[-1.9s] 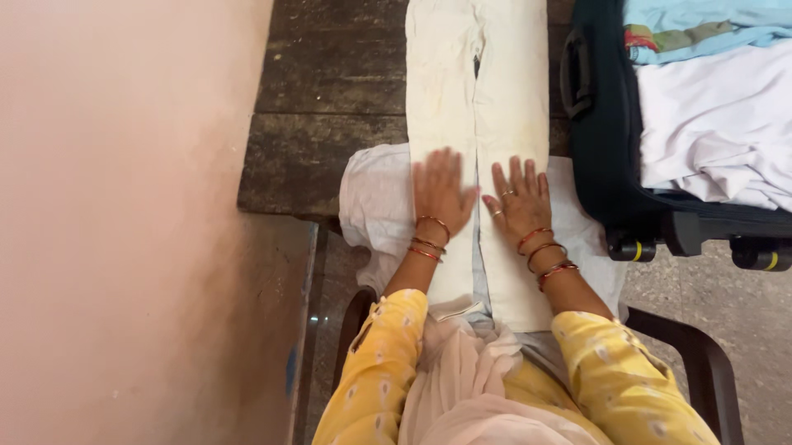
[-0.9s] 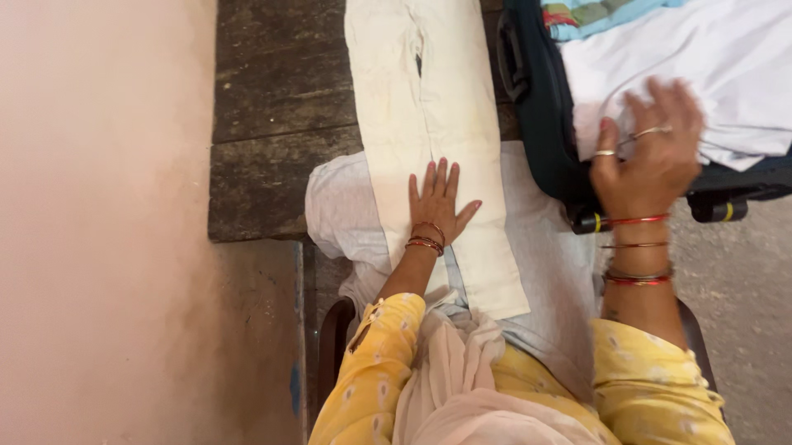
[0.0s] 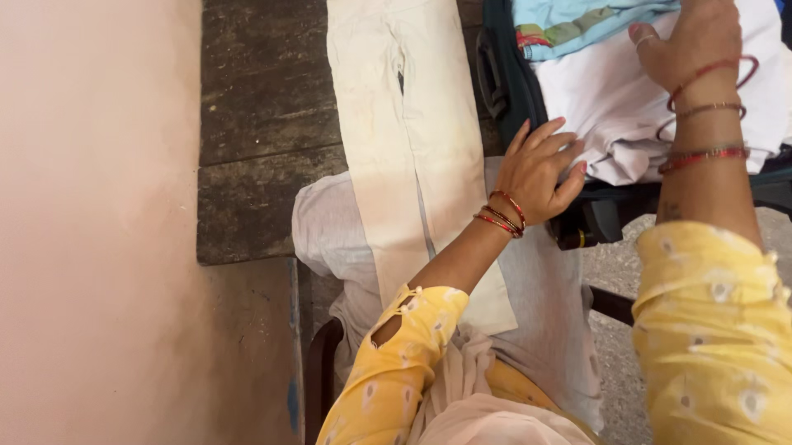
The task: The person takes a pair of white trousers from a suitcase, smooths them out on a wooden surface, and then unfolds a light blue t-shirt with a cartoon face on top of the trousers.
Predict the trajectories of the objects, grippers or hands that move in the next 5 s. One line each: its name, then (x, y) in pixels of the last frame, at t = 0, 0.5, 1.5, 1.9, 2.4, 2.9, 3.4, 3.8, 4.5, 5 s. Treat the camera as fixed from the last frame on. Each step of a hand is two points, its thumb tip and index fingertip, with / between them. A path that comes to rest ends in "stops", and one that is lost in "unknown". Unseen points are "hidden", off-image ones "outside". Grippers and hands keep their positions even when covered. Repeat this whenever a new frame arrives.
light blue cartoon t-shirt: (584, 22) outside (473, 230) (446, 256) (444, 258) (435, 257) (445, 262) stops
left hand: (580, 168)/(579, 150) (576, 171)/(578, 146) (486, 226)/(474, 199) (421, 247)/(421, 229) (409, 255)/(415, 237) (395, 189)/(396, 186) (414, 235)/(406, 232) (395, 232)/(401, 250) (419, 246)/(412, 245) (415, 239)/(400, 245)
right hand: (643, 37)/(675, 11) (632, 28)/(637, 9) (528, 214)/(502, 205) (515, 212)/(503, 216) (481, 275)/(500, 235) (468, 244)/(494, 209) (472, 267)/(462, 249) (517, 240)/(506, 222) (479, 254)/(474, 239) (510, 232)/(523, 209)

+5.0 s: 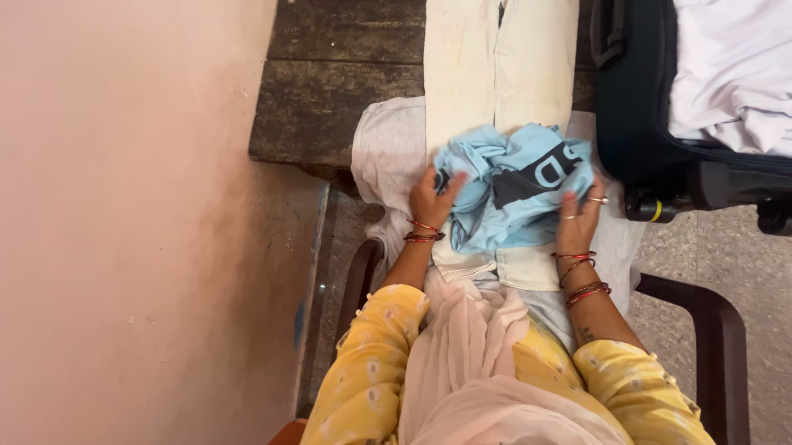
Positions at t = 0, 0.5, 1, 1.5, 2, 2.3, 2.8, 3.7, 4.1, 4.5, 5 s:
light blue cartoon t-shirt: (514, 185) (501, 162) (507, 162) (500, 164) (502, 162) (500, 157) (500, 150) (496, 153) (499, 155) (490, 136) (490, 134)
left hand: (465, 178)/(447, 183) (440, 138)/(420, 126) (472, 183)/(450, 154) (454, 153)/(412, 125) (471, 191)/(417, 169) (464, 192)/(448, 192) (437, 168)/(431, 173) (407, 163)/(395, 165) (454, 156)/(429, 134) (426, 118)/(402, 100) (480, 192)/(432, 163)
right hand: (564, 190)/(584, 170) (575, 172)/(565, 154) (528, 191)/(544, 166) (565, 168)/(556, 145) (538, 191)/(571, 156) (507, 220)/(555, 176) (567, 211)/(565, 178) (564, 165)/(566, 156) (533, 144)/(570, 113) (564, 117)/(573, 97) (514, 168)/(530, 129)

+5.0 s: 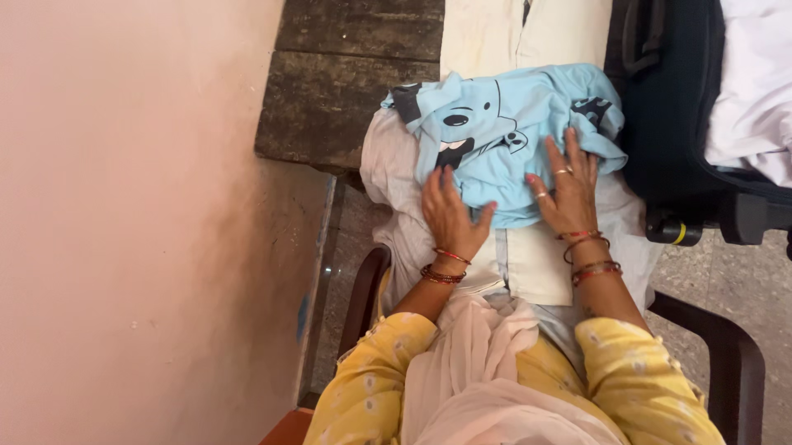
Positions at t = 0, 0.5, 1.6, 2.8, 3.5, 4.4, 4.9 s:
light blue cartoon t-shirt: (507, 142) (514, 139) (520, 162) (515, 164) (509, 171) (512, 169) (512, 141)
left hand: (494, 202)/(444, 170) (457, 182)/(441, 187) (454, 182)/(455, 173) (442, 202)/(458, 195) (477, 227)/(480, 220) (469, 106)/(439, 73) (487, 85)/(451, 37)
right hand: (531, 178)/(551, 138) (533, 211)/(549, 215) (601, 199)/(607, 188) (595, 211)/(625, 187) (561, 211)/(577, 160) (555, 122)/(621, 72) (582, 95)/(608, 53)

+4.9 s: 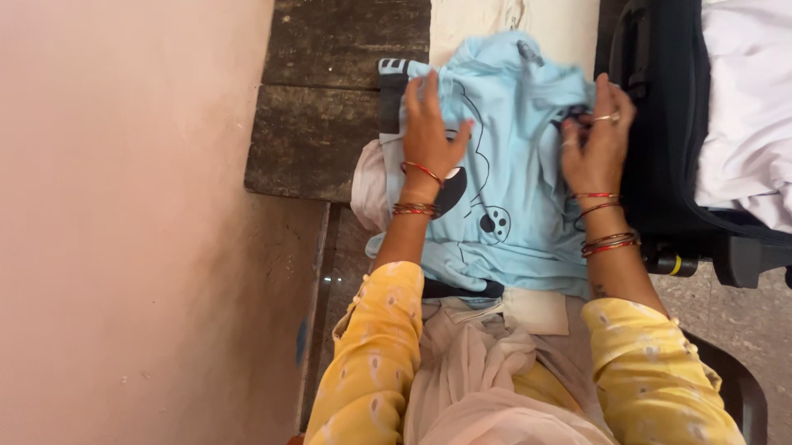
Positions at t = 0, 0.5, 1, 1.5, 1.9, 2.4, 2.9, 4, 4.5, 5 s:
light blue cartoon t-shirt: (501, 176) (499, 180) (505, 182) (499, 183) (500, 184) (499, 183) (502, 178) (501, 148) (499, 150) (502, 159)
left hand: (472, 121)/(432, 75) (495, 178)/(453, 130) (492, 271)/(471, 238) (496, 269)/(474, 270) (498, 218)/(479, 184) (496, 209)/(472, 160) (475, 154)/(454, 133) (480, 107)/(431, 64) (514, 175)/(474, 130) (512, 203)/(479, 151)
right hand: (570, 127)/(594, 86) (515, 176)/(545, 137) (519, 289)/(546, 233) (562, 269)/(563, 262) (550, 237)/(570, 207) (589, 140)/(594, 129) (557, 137)/(586, 105) (542, 109)/(589, 52) (524, 129)/(546, 93) (532, 241)/(550, 197)

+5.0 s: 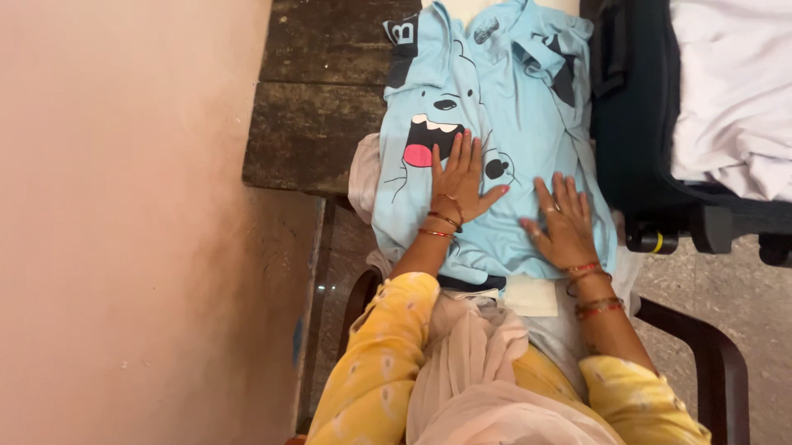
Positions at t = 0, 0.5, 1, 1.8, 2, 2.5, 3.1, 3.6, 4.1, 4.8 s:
light blue cartoon t-shirt: (495, 146) (492, 157) (491, 160) (493, 165) (496, 168) (495, 171) (502, 180) (501, 175) (502, 165) (505, 164)
left hand: (504, 188)/(472, 140) (477, 290)/(464, 250) (468, 249)/(474, 237) (485, 312)/(476, 288) (477, 307)/(480, 295) (473, 302)/(470, 283) (495, 256)/(480, 222) (493, 159)/(464, 144) (482, 136)/(435, 103) (435, 54)/(382, 34)
right hand: (524, 224)/(540, 181) (532, 286)/(559, 277) (519, 279)/(552, 232) (565, 265)/(597, 237) (539, 311)/(575, 247) (564, 292)/(557, 270) (551, 272)/(557, 250) (522, 211)/(545, 179) (530, 83)/(570, 32) (519, 48)/outside

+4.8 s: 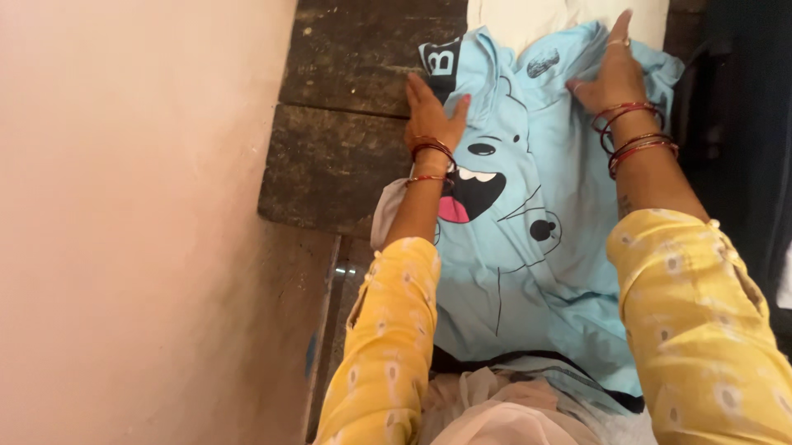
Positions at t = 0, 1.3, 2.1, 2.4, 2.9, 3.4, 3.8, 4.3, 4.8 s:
light blue cartoon t-shirt: (540, 215) (519, 183) (518, 198) stops
left hand: (469, 94)/(407, 68) (513, 168)/(469, 130) (480, 322)/(419, 251) (452, 330)/(435, 297) (432, 308)/(433, 301) (423, 223)/(368, 199) (395, 220)/(365, 197) (477, 182)/(424, 151) (482, 130)/(446, 105)
right hand: (570, 85)/(636, 11) (539, 167)/(569, 122) (553, 325)/(592, 267) (559, 385)/(570, 317) (556, 412)/(552, 404) (561, 330)/(573, 287) (538, 282)/(561, 234) (568, 208)/(615, 164) (563, 205)/(609, 158)

